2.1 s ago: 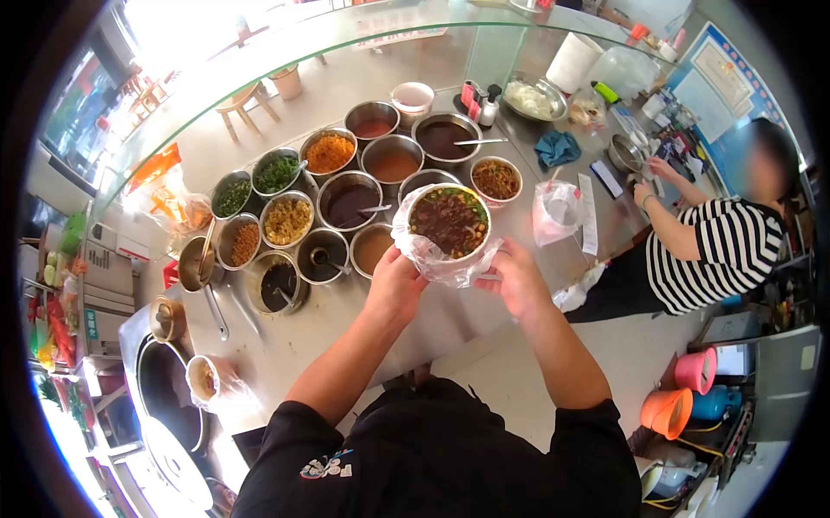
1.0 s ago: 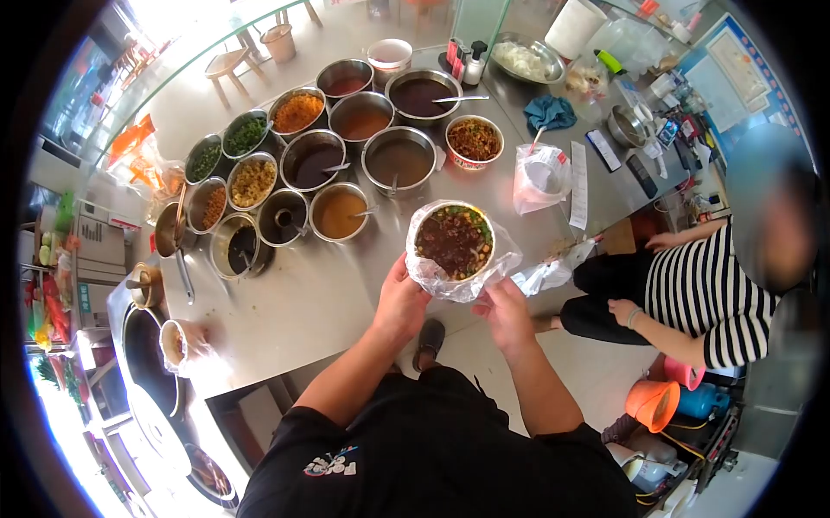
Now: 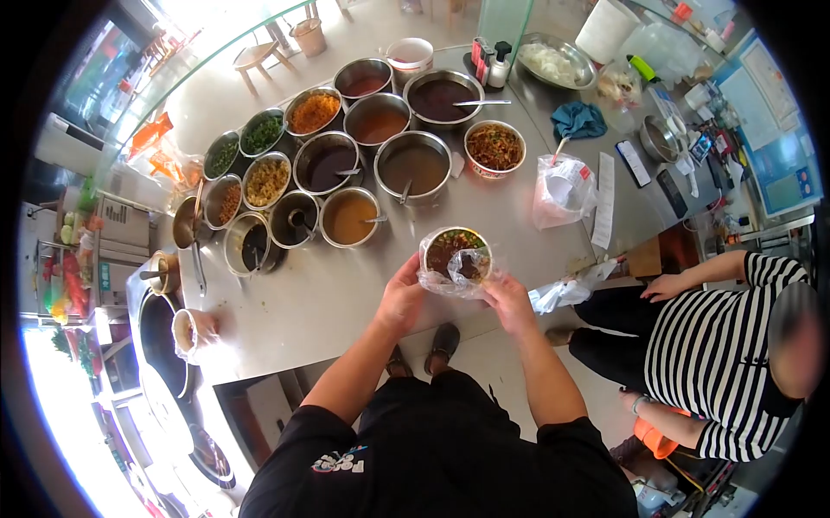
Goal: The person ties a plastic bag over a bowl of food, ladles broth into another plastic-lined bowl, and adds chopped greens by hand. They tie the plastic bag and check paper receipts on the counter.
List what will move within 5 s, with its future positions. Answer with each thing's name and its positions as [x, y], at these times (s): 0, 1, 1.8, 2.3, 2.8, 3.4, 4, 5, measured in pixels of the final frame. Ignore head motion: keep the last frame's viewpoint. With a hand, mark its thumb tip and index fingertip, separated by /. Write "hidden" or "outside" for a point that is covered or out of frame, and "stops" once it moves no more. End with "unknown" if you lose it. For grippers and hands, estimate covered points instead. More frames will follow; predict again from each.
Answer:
plastic-lined paper bowl of soup with greens: [458, 259] [456, 261] [463, 261] [475, 258] [474, 244] [484, 242] [474, 256] [473, 265]
small yellow food piece in wrapper: [456, 163] [456, 163] [456, 163] [456, 163] [456, 163] [532, 170] [494, 250] [485, 242]
left hand: [436, 281]/[434, 251] [419, 248]/[423, 250] [423, 248]/[419, 233] [482, 283]/[460, 233] [455, 267]/[459, 255] [466, 262]/[473, 252] [469, 264]/[470, 255] [475, 259]/[476, 254]
right hand: [489, 284]/[486, 273] [494, 250]/[496, 248] [510, 240]/[509, 233] [513, 235]/[510, 229] [485, 190]/[473, 181] [539, 204]/[536, 185] [510, 261]/[514, 250] [500, 253]/[492, 227]

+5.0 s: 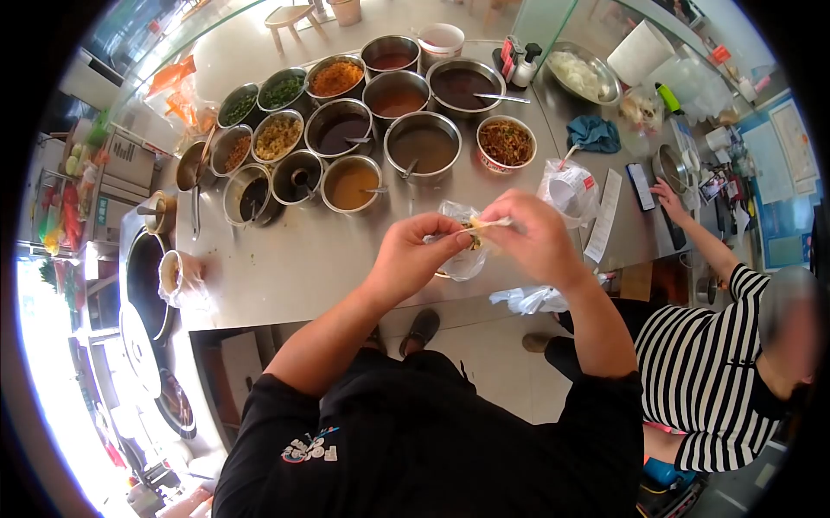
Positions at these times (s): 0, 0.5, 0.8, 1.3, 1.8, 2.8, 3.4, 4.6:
plastic-lined paper bowl of soup with greens: [462, 243] [459, 240] [460, 236] [473, 245] [444, 254] [347, 263] [385, 261] [391, 255]
small yellow food piece in wrapper: [477, 223] [525, 189] [541, 198] [494, 241] [475, 206] [463, 200] stops
left hand: [465, 238]/[466, 234] [454, 226]/[457, 224] [447, 229]/[450, 216] [465, 230]/[479, 213] [401, 263]/[416, 224] [329, 262]/[340, 242] [381, 271]/[377, 232] [382, 237]/[388, 234]
right hand: [490, 237]/[487, 210] [528, 201]/[528, 170] [538, 207]/[543, 188] [501, 241]/[502, 230] [492, 207]/[498, 193] [420, 267]/[418, 251] [447, 275]/[448, 227] [406, 231]/[403, 225]

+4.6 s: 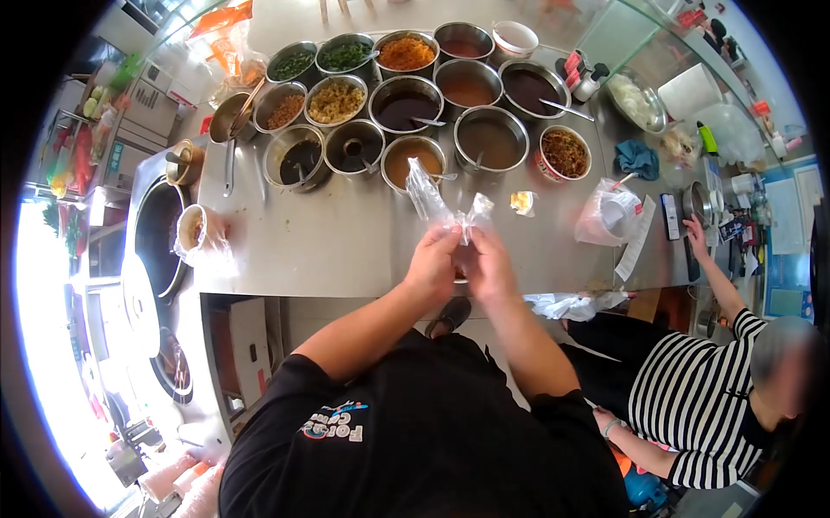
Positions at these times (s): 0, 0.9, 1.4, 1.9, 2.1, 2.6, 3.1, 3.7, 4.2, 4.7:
left hand: [456, 227]/[462, 225] [398, 242]/[402, 233] [420, 236]/[436, 213] [433, 236]/[433, 241] [434, 224]/[441, 228] [441, 249]/[442, 235] [442, 229]/[454, 233] [444, 232]/[455, 234] [448, 246]/[441, 254] [475, 261]/[477, 231]
right hand: [478, 225]/[474, 218] [509, 238]/[499, 231] [516, 236]/[509, 219] [510, 248]/[501, 244] [517, 235]/[505, 206] [524, 237]/[509, 205] [507, 252]/[501, 247] [494, 246]/[487, 237] [498, 257]/[492, 256] [478, 243]/[469, 230]

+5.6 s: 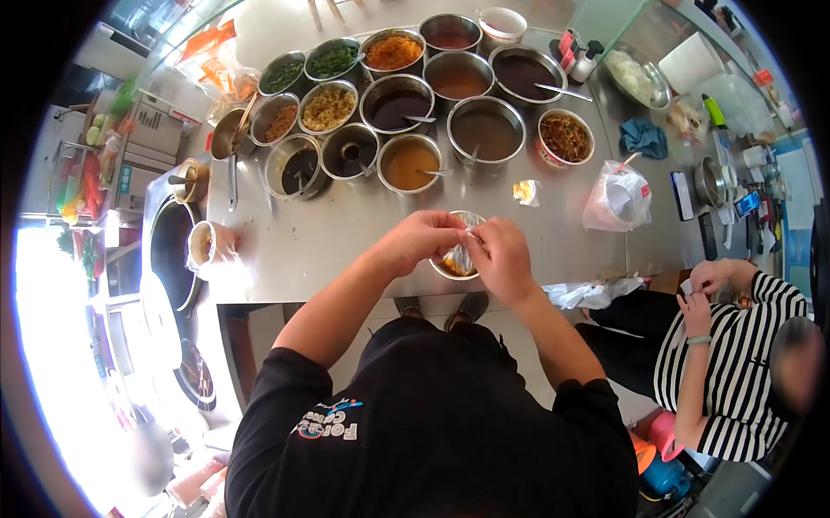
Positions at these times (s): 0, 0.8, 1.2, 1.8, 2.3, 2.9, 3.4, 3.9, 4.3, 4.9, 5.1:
plastic-lined paper bowl of soup with greens: [458, 251] [462, 250] [457, 248] [464, 254] [456, 253] [458, 245] [466, 245] [506, 227] [512, 225] [512, 225] hidden
plastic-lined paper bowl with yellow toppings: [209, 246] [209, 246] [209, 246] [209, 246] [209, 246] [209, 246] [209, 246] [209, 246] [209, 246] [198, 251] [185, 255]
white paper receipt: [643, 224] [643, 224] [643, 224] [643, 224] [643, 224] [643, 224] [576, 242] [569, 217] [557, 229] hidden hidden
left hand: [464, 233]/[463, 241] [463, 228]/[464, 226] [437, 234]/[431, 193] [468, 241]/[468, 233] [468, 243]/[469, 245] [438, 232]/[439, 231] [417, 239]/[409, 216] [477, 227]/[480, 227] [342, 281]/[351, 282] [188, 267]/[196, 261] [180, 277]/[182, 268]
right hand: [468, 241]/[479, 232] [488, 227]/[489, 210] [470, 239]/[468, 237] [479, 232]/[477, 228] [476, 243]/[477, 235] [475, 256]/[480, 255] [551, 262]/[555, 249] [553, 248]/[559, 233] [563, 277]/[563, 265] [188, 232]/[185, 227] [157, 187]/[160, 172]

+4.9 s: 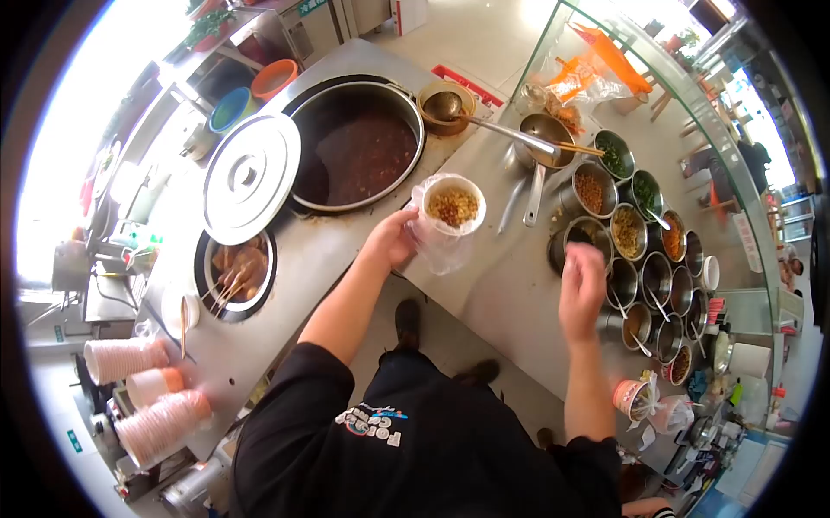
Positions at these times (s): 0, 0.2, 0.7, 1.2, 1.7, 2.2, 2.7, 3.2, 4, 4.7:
plastic-lined paper bowl with yellow toppings: [450, 211] [446, 206] [452, 209] [324, 236] [284, 232] [277, 233] [283, 222] [308, 202] [308, 186] [295, 198]
long metal ladle: [490, 127] [485, 123] [480, 119] [388, 148] [389, 154] [384, 191] [396, 185] [393, 169] [403, 157] [398, 166]
left hand: [413, 207]/[426, 211] [406, 213]/[417, 208] [427, 216]/[431, 213] [299, 252]/[305, 242] [270, 251]/[275, 241] [264, 251]/[268, 241] [273, 241]/[273, 229] [297, 221]/[295, 213] [295, 206]/[300, 203] [283, 221]/[285, 215]
right hand: [573, 261]/[572, 250] [546, 142]/[559, 133] [517, 168]/[515, 173] [421, 178]/[411, 161] [412, 176]/[407, 162] [398, 197]/[394, 199] [420, 203]/[421, 197] [446, 212]/[443, 196] [465, 237]/[449, 205] [426, 186]/[427, 177]

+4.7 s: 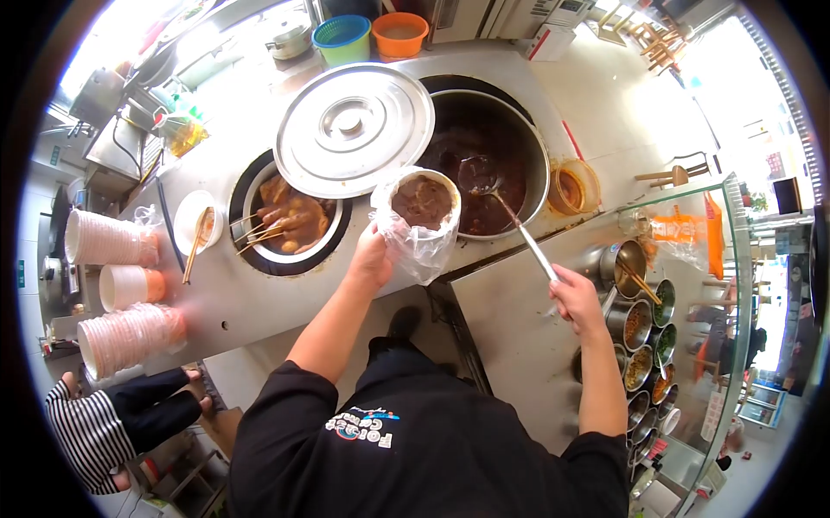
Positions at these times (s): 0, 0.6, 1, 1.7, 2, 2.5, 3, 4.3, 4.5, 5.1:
plastic-lined paper bowl with yellow toppings: [421, 207] [445, 201] [443, 199] [425, 199] [437, 197] [450, 196] [443, 197] [609, 350] [630, 359] [647, 364]
long metal ladle: [515, 223] [523, 238] [535, 230] [521, 222] [541, 234] [539, 236] [528, 230] [635, 255] stops
left hand: [397, 224]/[398, 214] [424, 211]/[425, 207] [422, 211]/[424, 202] [402, 214]/[404, 203] [412, 211]/[415, 200] [428, 207]/[432, 199] [418, 212]/[420, 200] [596, 363]/[596, 355] [619, 372]/[617, 364] [638, 368]/[636, 359]
right hand: [554, 283]/[551, 268] [577, 362]/[577, 334] [571, 344]/[579, 317] [560, 286]/[558, 269] [590, 336]/[590, 314] [586, 361]/[588, 334] [558, 314]/[566, 290] [666, 363]/[666, 359] [666, 365]/[664, 362] [662, 366]/[659, 362]

